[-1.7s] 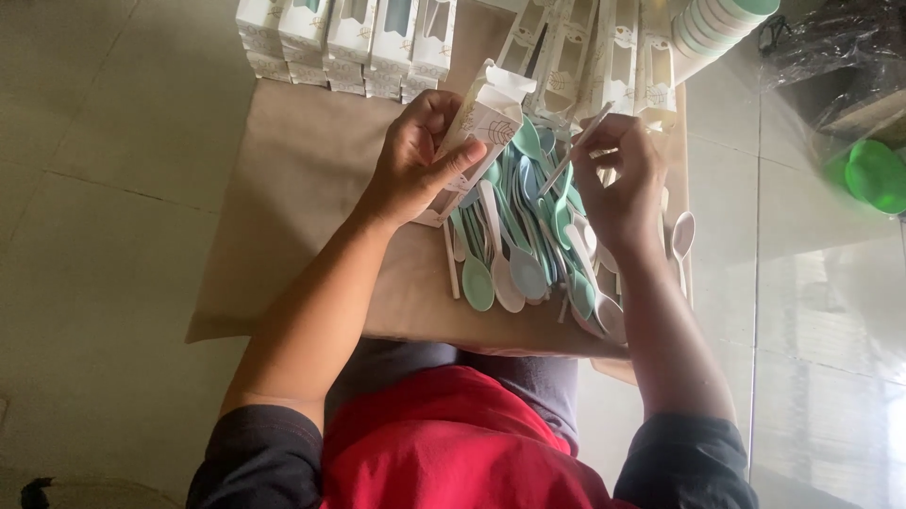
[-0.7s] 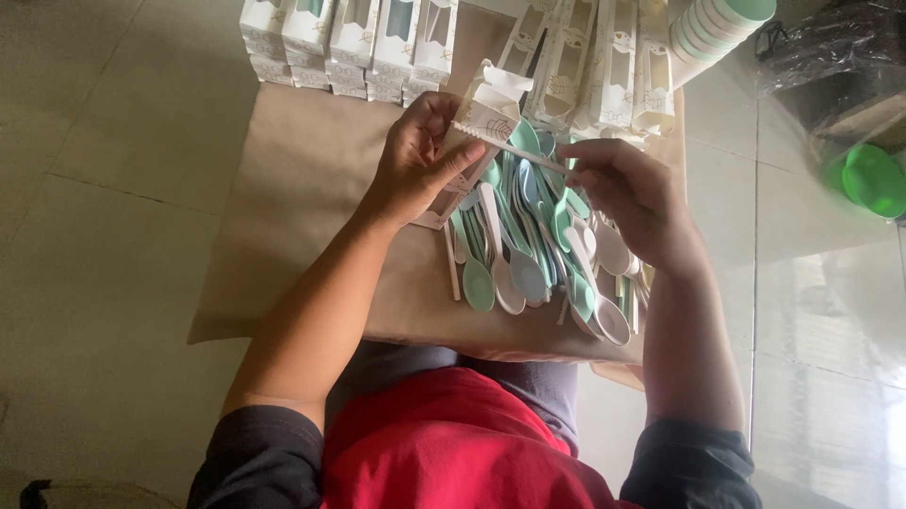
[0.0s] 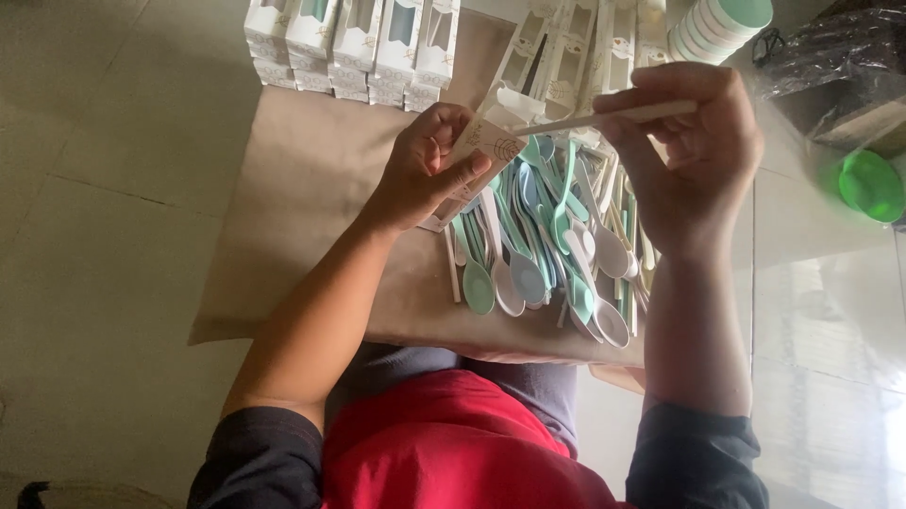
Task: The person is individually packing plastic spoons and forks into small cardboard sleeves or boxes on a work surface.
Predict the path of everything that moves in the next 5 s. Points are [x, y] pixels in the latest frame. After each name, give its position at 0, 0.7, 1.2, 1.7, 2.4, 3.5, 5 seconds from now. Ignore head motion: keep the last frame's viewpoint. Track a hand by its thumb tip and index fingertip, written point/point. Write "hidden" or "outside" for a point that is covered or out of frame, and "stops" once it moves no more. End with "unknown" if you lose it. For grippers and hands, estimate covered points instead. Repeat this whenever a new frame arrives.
white windowed cardboard box: [476, 160] [459, 150] [462, 145] [459, 161] [462, 162] [463, 157] [450, 157]
left hand: [484, 163]/[476, 134] [460, 134]/[461, 121] [461, 135]/[447, 100] [449, 141]/[448, 115] [462, 150]/[436, 112] [450, 143]/[463, 109] [457, 139]/[452, 129]
right hand: [597, 113]/[643, 88] [548, 103]/[515, 65] [490, 126]/[503, 75] [460, 158]/[466, 124] [485, 128]/[477, 105] [502, 138]/[484, 123] [477, 145]/[470, 130]

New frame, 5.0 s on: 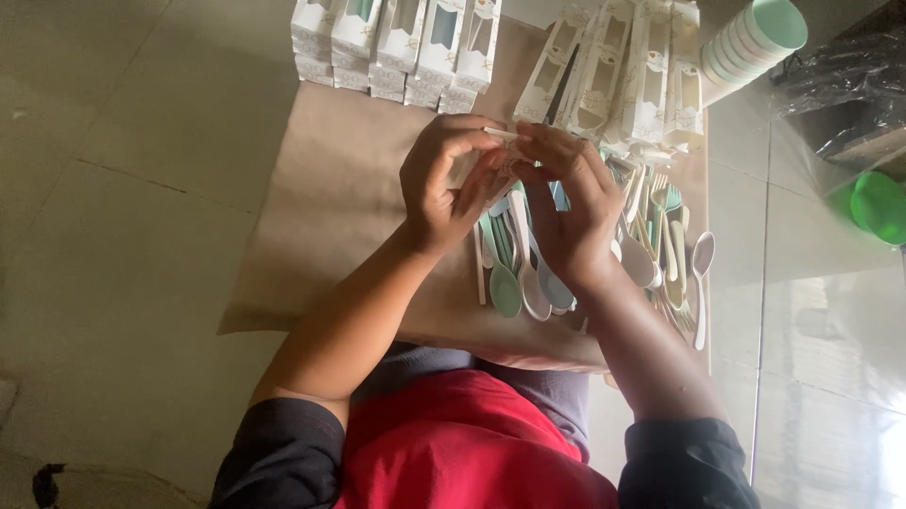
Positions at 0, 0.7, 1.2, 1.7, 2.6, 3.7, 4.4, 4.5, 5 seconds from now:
white windowed cardboard box: [494, 167] [496, 176] [448, 212] [404, 239] [418, 262] [460, 231] [487, 230] [484, 233] [483, 243]
left hand: [501, 150]/[498, 140] [497, 140]/[502, 121] [440, 217]/[420, 186] [360, 240]/[353, 197] [385, 239]/[364, 202] [403, 199]/[400, 184] [395, 200]/[397, 202] [388, 198]/[388, 204] [390, 197]/[396, 201]
right hand: [522, 157]/[518, 142] [516, 178]/[533, 139] [454, 255]/[477, 197] [435, 288]/[426, 258] [481, 321]/[467, 287] [532, 278]/[530, 265] [580, 274]/[608, 241] [565, 279]/[594, 244] [538, 323]/[562, 267]

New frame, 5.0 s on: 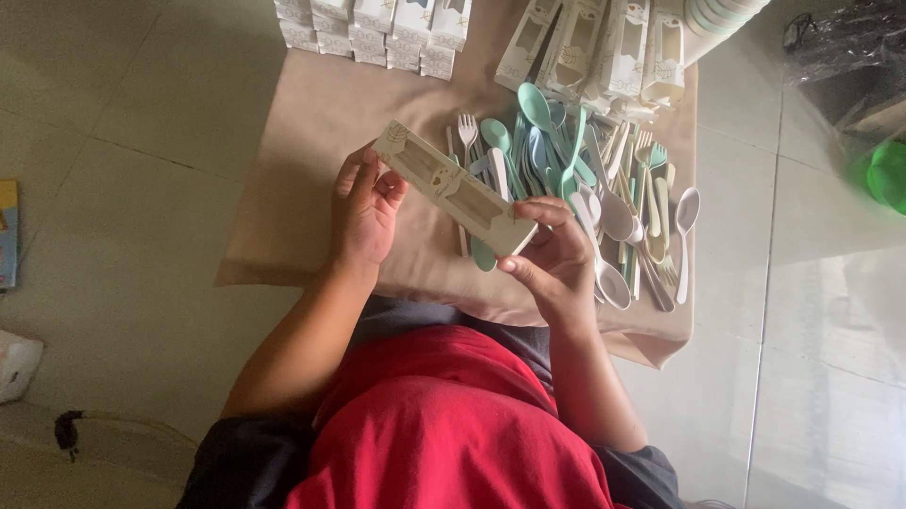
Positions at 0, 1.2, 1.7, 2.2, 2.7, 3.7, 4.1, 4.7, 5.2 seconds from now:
white windowed cardboard box: [454, 188] [473, 144] [335, 29] outside outside hidden hidden hidden hidden
white windowed cardboard box: [624, 42] [624, 42] [624, 42] [624, 42] [624, 42] [624, 42] [631, 32] [453, 93] [450, 82]
left hand: [367, 147]/[375, 153] [449, 216]/[445, 166] [343, 126]/[323, 95] outside outside [445, 83]/[462, 57] [507, 121]/[520, 114] [426, 62]/[463, 45] [424, 56]/[443, 40]
right hand: [503, 259]/[527, 208] [497, 246]/[513, 218] [482, 259]/[486, 237] [501, 258]/[502, 245] [502, 255]/[501, 243] [638, 62]/[657, 35] [640, 63]/[628, 62] [479, 200]/[466, 186] [483, 136]/[493, 100]

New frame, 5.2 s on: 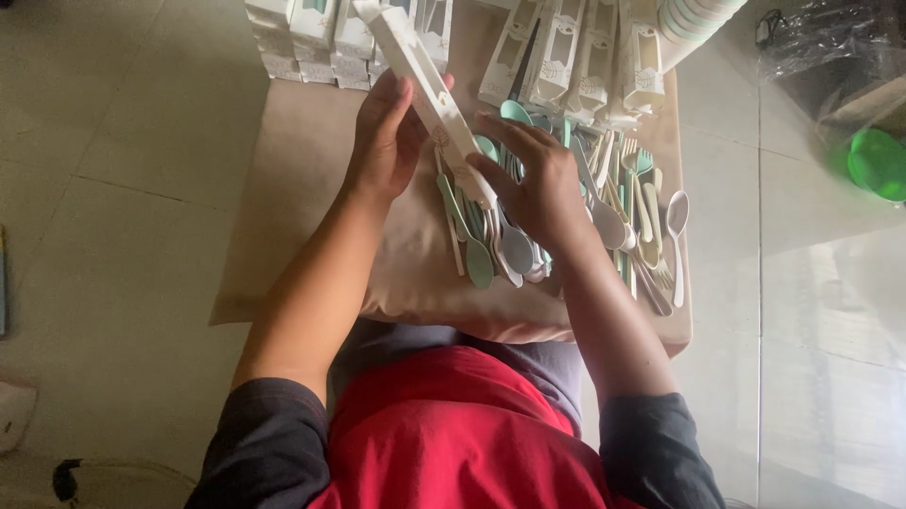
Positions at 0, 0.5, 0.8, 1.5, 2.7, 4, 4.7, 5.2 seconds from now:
white windowed cardboard box: [432, 106] [436, 68] [420, 147] [450, 191] [454, 204] [453, 205] [451, 197] [446, 201]
left hand: [404, 83]/[423, 65] [379, 76]/[464, 112] [440, 92]/[488, 123] [487, 136]/[468, 93] [486, 158]/[481, 129] [487, 156]/[475, 127] [484, 148]/[478, 106] [483, 147]/[474, 110]
right hand: [468, 158]/[476, 122] [486, 128]/[505, 74] [472, 137]/[483, 106] [502, 107]/[496, 82] [499, 114]/[506, 105] [496, 124]/[498, 119] [506, 116]/[502, 109] [500, 123]/[498, 118]

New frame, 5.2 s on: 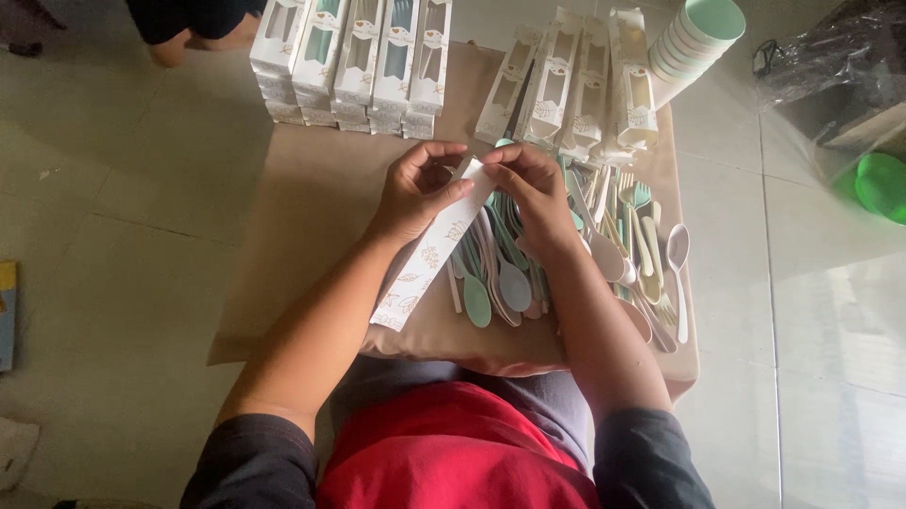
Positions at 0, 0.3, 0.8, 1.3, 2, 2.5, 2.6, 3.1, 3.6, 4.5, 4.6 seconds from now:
white windowed cardboard box: [433, 243] [432, 237] [432, 236] [431, 238] [438, 238] [441, 247] [443, 252] [480, 155] [400, 104] [406, 107] [409, 106]
left hand: [472, 187]/[464, 152] [466, 182]/[459, 150] [464, 175]/[459, 150] [463, 174]/[458, 149] [458, 165]/[459, 144] [459, 168]/[458, 148] [458, 169]/[454, 153] [368, 120]/[461, 124] [403, 127]/[420, 115] [414, 139]/[430, 134] [416, 141]/[436, 132]
right hand: [488, 165]/[485, 160] [492, 163]/[483, 153] [493, 162]/[484, 150] [492, 169]/[485, 154] [474, 173]/[477, 156] [484, 169]/[482, 157] [482, 169]/[480, 156] [567, 142]/[562, 114] [450, 206]/[457, 181] [451, 194]/[448, 175] [447, 202]/[451, 176]

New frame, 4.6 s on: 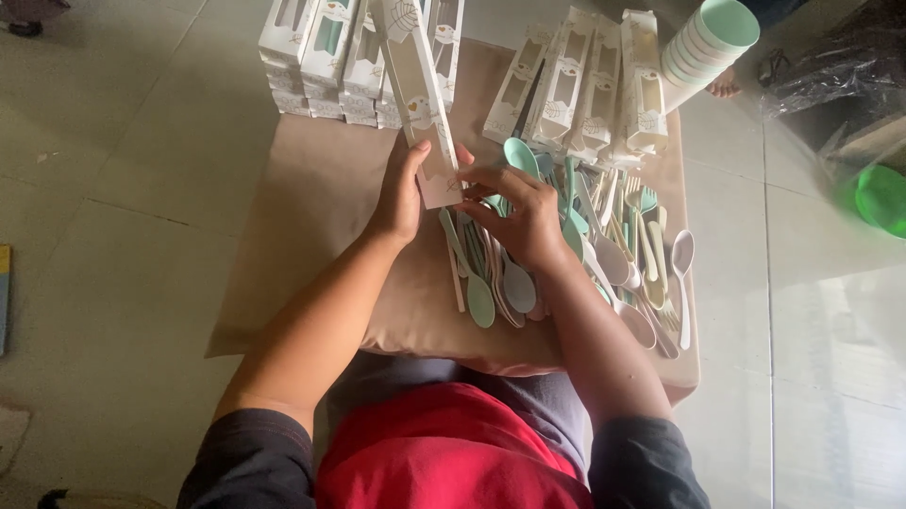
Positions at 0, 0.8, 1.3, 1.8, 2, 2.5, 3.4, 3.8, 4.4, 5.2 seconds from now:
white windowed cardboard box: [420, 102] [481, 138] [502, 158] [531, 130] [549, 125] [530, 131] [531, 129] [493, 148] [492, 164] [444, 97]
left hand: [426, 137]/[446, 129] [476, 161]/[501, 167] [489, 190]/[513, 177] [495, 180]/[475, 151] [525, 456]/[603, 357] [494, 459]/[545, 373] [485, 244]/[509, 184] [482, 162]/[463, 112] [481, 161]/[477, 136] [433, 133]/[437, 116]
right hand: [456, 201]/[462, 174] [492, 192]/[508, 116] [521, 172]/[552, 103] [535, 154]/[566, 108] [554, 143]/[584, 100] [535, 142]/[559, 101] [539, 147]/[565, 111] [513, 161]/[517, 125] [506, 161]/[538, 112] [449, 205]/[475, 142]

